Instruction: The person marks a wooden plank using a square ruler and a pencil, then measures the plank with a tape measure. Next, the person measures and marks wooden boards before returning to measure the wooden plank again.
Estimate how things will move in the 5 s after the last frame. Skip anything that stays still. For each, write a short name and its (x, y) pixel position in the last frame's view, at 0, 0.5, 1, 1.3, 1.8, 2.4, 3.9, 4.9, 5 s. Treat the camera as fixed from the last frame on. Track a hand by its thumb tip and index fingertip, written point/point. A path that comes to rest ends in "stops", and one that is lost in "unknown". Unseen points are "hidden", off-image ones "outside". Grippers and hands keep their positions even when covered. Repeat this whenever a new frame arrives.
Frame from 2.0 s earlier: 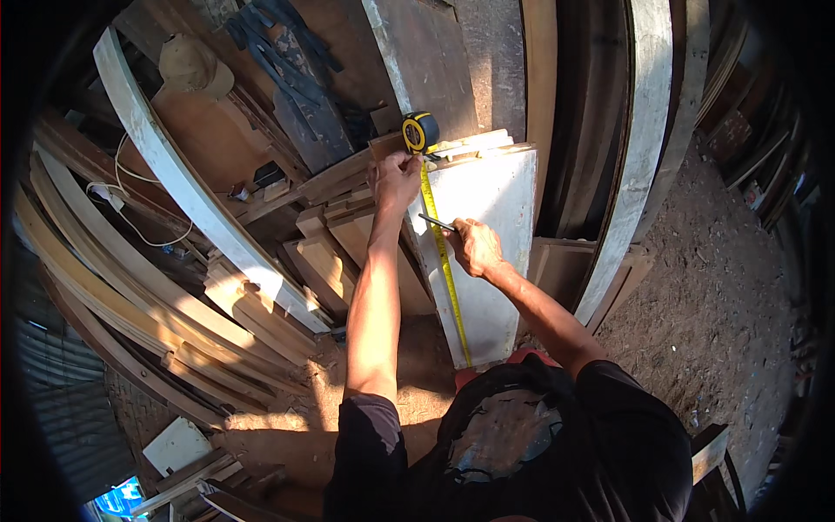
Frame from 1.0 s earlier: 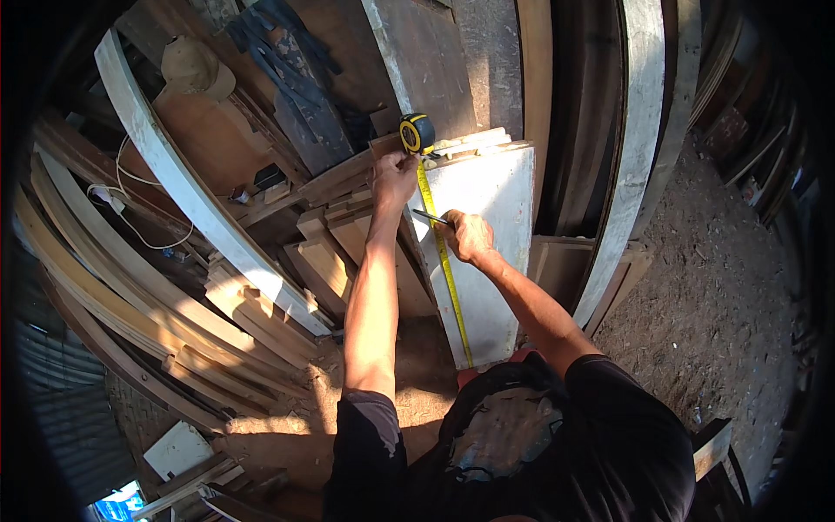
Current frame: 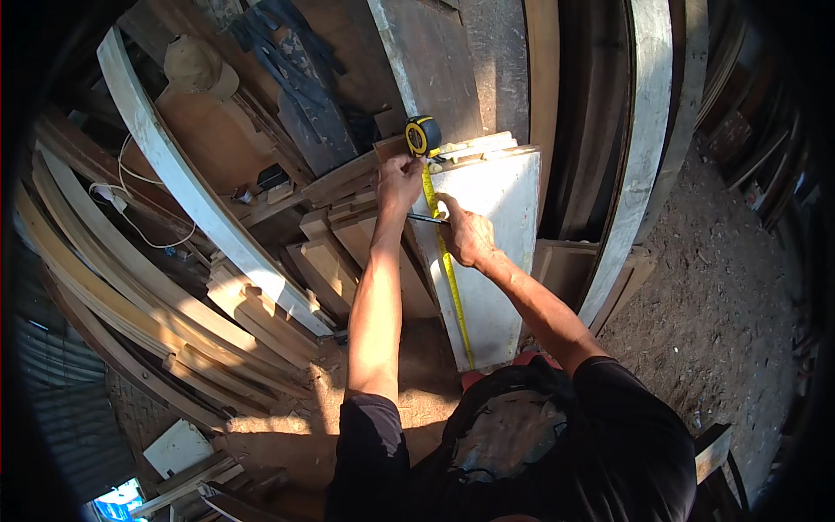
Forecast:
black pencil: (428, 219) (429, 217) (431, 219) (430, 221) (431, 219) (433, 218) (434, 222) (449, 204) (450, 205)
right hand: (445, 230)/(441, 197) (450, 230)/(442, 197) (454, 231)/(441, 198) (455, 232)/(441, 199) (456, 232)/(442, 198) (457, 232)/(443, 198) (458, 233)/(445, 202) (468, 225)/(462, 221) (465, 225)/(462, 223)

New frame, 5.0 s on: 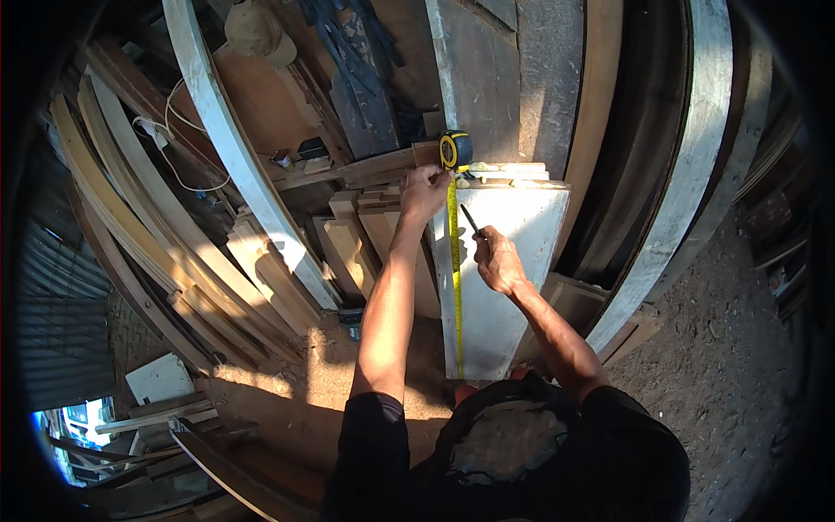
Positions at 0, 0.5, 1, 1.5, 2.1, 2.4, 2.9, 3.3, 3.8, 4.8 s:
yellow and black tape measure: (455, 150) (456, 148) (457, 149) (455, 150) (453, 153) (430, 173) (432, 265) (381, 323) (490, 357) (364, 371)
black pencil: (471, 221) (469, 220) (469, 217) (466, 214) (499, 206) (530, 236) (531, 238) (521, 270) (476, 354) (342, 395)
left hand: (450, 171)/(445, 179) (453, 171)/(445, 179) (453, 170)/(446, 178) (451, 171)/(445, 179) (448, 174)/(443, 178) (427, 193)/(428, 198) (429, 273)/(428, 268) (384, 329)/(383, 323) (481, 363)/(479, 365) (379, 415)/(380, 413)
right hand: (481, 244)/(479, 240) (480, 240)/(477, 239) (477, 237)/(474, 237) (474, 235)/(470, 235) (499, 224)/(503, 233) (524, 240)/(518, 243) (525, 290)/(519, 232) (519, 317)/(501, 260) (500, 379)/(473, 342) (367, 390)/(355, 366)

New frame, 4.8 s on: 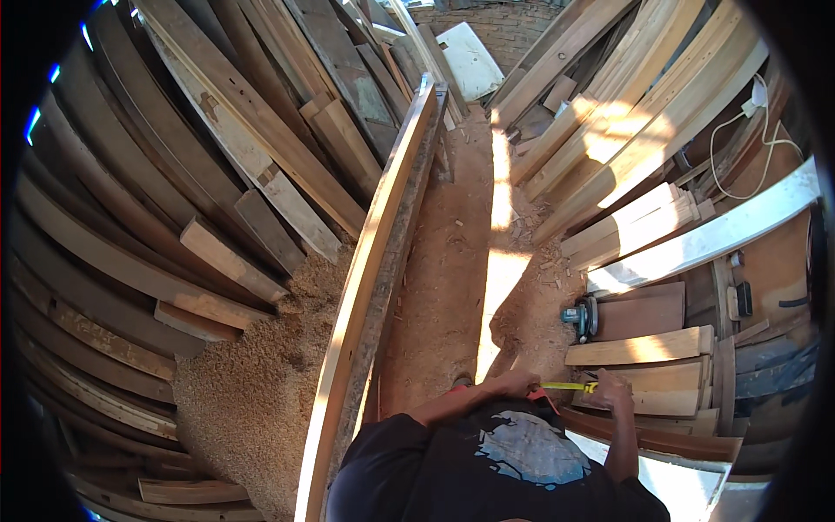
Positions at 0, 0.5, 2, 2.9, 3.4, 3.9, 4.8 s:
yellow and black tape measure: (591, 388) (550, 310) (476, 186) hidden hidden hidden hidden
black pencil: (570, 365) (547, 300) hidden hidden hidden hidden (438, 274)
left hand: (535, 390)/(534, 388) (508, 313)/(504, 302) (398, 217)/(383, 212) (398, 218)/(378, 217) (449, 264)/(430, 269) (501, 312)/(502, 324) (556, 340)/(566, 350)
right hand: (581, 400)/(598, 379) (549, 321)/(558, 303) (472, 190)/(484, 194) (480, 174)/(490, 175) (485, 202)/(490, 202) (468, 205)/(475, 202) (449, 274)/(443, 269)

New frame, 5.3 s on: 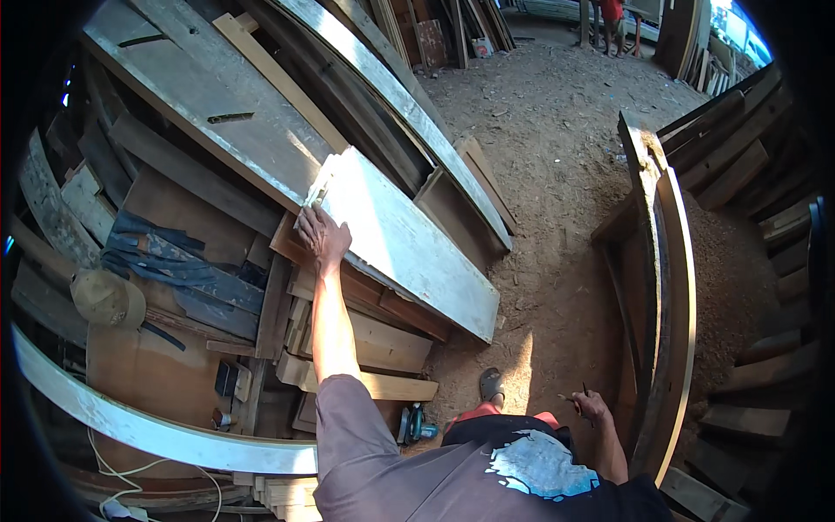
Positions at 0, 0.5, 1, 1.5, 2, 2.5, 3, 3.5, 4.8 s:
yellow and black tape measure: hidden hidden (569, 340) (549, 327) (528, 314) (506, 300) (512, 327) (521, 358) hidden
black pencil: (586, 391) (581, 369) (573, 333) (578, 363) (553, 333) (505, 287) (507, 316) (519, 339) (526, 329)
white painted board with stains: (404, 244) (404, 244) (404, 244) (404, 244) (401, 256) (389, 249) (404, 355) (445, 405) (451, 413)
left hand: (343, 226)/(314, 207) (330, 215)/(311, 210) (305, 241)/(295, 231) (312, 247)/(293, 237) (314, 243)/(294, 236) (329, 242)/(320, 241) (281, 424)/(286, 408) (297, 487)/(299, 472) (297, 473)/(298, 458)
right hand: (574, 396)/(577, 408) (572, 375)/(577, 386) (562, 339)/(571, 348) (567, 370)/(569, 378) (544, 342)/(550, 345) (503, 304)/(498, 299) (504, 328)/(500, 315) (507, 345)/(512, 355) (515, 335)/(522, 343)

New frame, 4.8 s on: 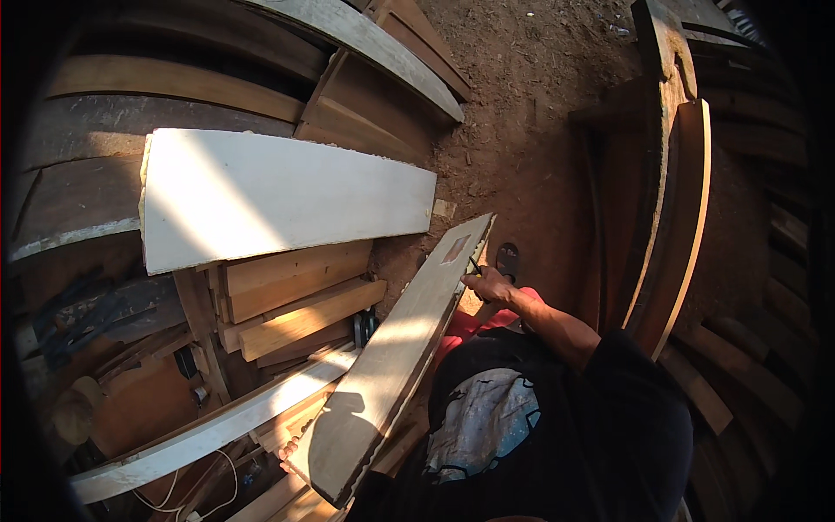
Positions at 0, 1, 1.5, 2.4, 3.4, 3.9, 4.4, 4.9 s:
yellow and black tape measure: hidden hidden hidden (507, 222) (390, 170) (385, 200) (336, 220) (157, 298)
black pencil: (475, 268) (486, 248) (450, 262) hidden (374, 160) (369, 196) (315, 222) hidden
white painted board with stains: (398, 355) (288, 250) (287, 238) stops
left hand: (278, 459)/(273, 441) (193, 359)/(194, 340) (294, 294)/(284, 290) (314, 383)/(315, 378) (544, 240)/(549, 235) (574, 199)/(576, 196) (568, 219)/(568, 218) (521, 238)/(522, 237)
right hand: (461, 278)/(471, 285) (475, 258)/(481, 269) (442, 281)/(447, 268) (512, 241)/(482, 221) (395, 163)/(387, 166) (386, 197)/(382, 197) (334, 222)/(330, 221) (150, 287)/(157, 294)

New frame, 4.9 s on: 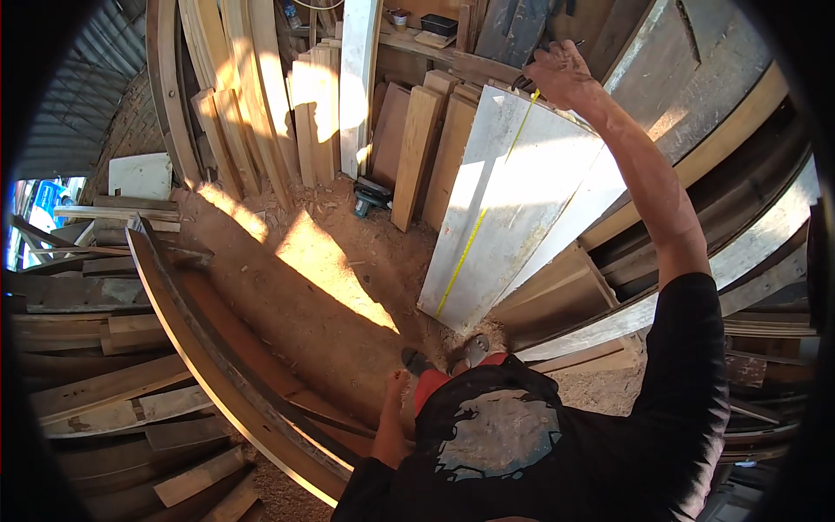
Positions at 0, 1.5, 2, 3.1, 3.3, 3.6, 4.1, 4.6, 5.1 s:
yellow and black tape measure: (538, 81) (525, 74) (527, 139) (523, 349) (536, 323) (553, 288) (562, 307) (569, 274) (541, 310)
black pencil: hidden hidden (531, 105) (551, 279) (551, 301) (564, 265) (576, 258) (588, 251) (548, 285)
white painted board with stains: (502, 202) (502, 202) (502, 202) (497, 194) (514, 202) (511, 222) (530, 232) (538, 209) (544, 203)
left hand: (405, 371)/(404, 372) (403, 394)/(403, 396) (401, 389)/(401, 390) (461, 122)/(454, 127) (473, 138)/(467, 158) (458, 170)/(452, 192) (478, 165)/(476, 189) (488, 178)/(479, 170) (409, 369)/(405, 373)
right hand: (551, 83)/(540, 81) (532, 75)/(529, 70) (527, 142)/(526, 140) (521, 335)/(521, 327) (536, 308)/(538, 298) (557, 268)/(553, 257) (571, 281)/(565, 283) (576, 250)/(584, 246) (541, 289)/(542, 293)

